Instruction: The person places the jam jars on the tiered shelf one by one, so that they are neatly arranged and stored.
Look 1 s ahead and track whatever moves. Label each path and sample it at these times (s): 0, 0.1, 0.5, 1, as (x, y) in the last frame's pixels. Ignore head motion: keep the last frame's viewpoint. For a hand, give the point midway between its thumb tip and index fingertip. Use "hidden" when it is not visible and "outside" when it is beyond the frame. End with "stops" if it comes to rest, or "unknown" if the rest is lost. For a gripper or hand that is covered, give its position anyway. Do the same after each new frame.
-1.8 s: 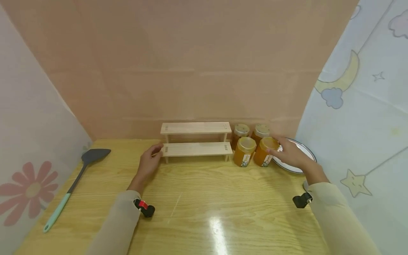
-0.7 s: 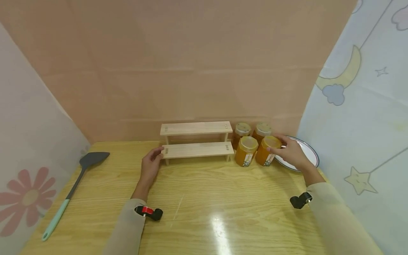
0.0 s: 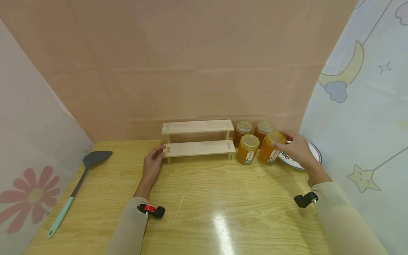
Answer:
orange jam jar: (272, 147) (273, 146) (276, 139) (273, 127)
right hand: (278, 138) (280, 136) (284, 128) (280, 115)

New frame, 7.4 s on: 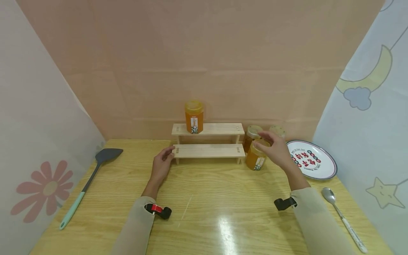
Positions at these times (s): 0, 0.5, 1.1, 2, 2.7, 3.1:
yellow-orange jam jar: (257, 155) (257, 155) (257, 155) (260, 156) (257, 146) (252, 137)
right hand: (261, 138) (264, 144) (264, 146) (265, 147) (262, 136) (255, 127)

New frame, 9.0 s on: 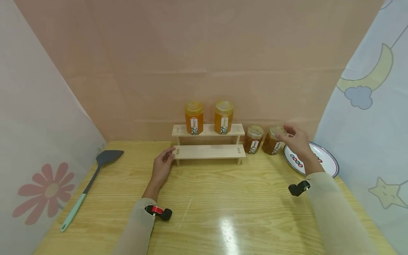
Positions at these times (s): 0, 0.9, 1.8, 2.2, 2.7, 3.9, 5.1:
dark amber jam jar: (274, 141) (274, 141) (277, 140) (272, 141) (249, 145) (208, 147) (201, 143)
right hand: (286, 129) (283, 132) (286, 129) (281, 130) (256, 135) (210, 138) (208, 136)

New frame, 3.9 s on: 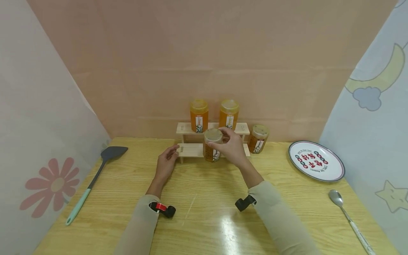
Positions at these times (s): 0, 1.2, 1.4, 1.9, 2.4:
dark amber jam jar: (213, 145) (206, 142) (204, 141) (201, 140) (200, 139)
right hand: (215, 137) (213, 135) (211, 134) (207, 133) (206, 133)

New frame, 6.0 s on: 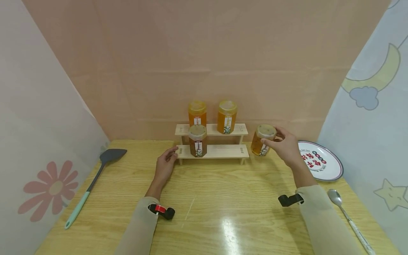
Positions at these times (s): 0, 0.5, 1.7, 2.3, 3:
dark amber jam jar: (263, 140) (255, 140) (235, 143) (233, 143) (228, 141)
right hand: (272, 132) (262, 133) (243, 135) (244, 137) (238, 136)

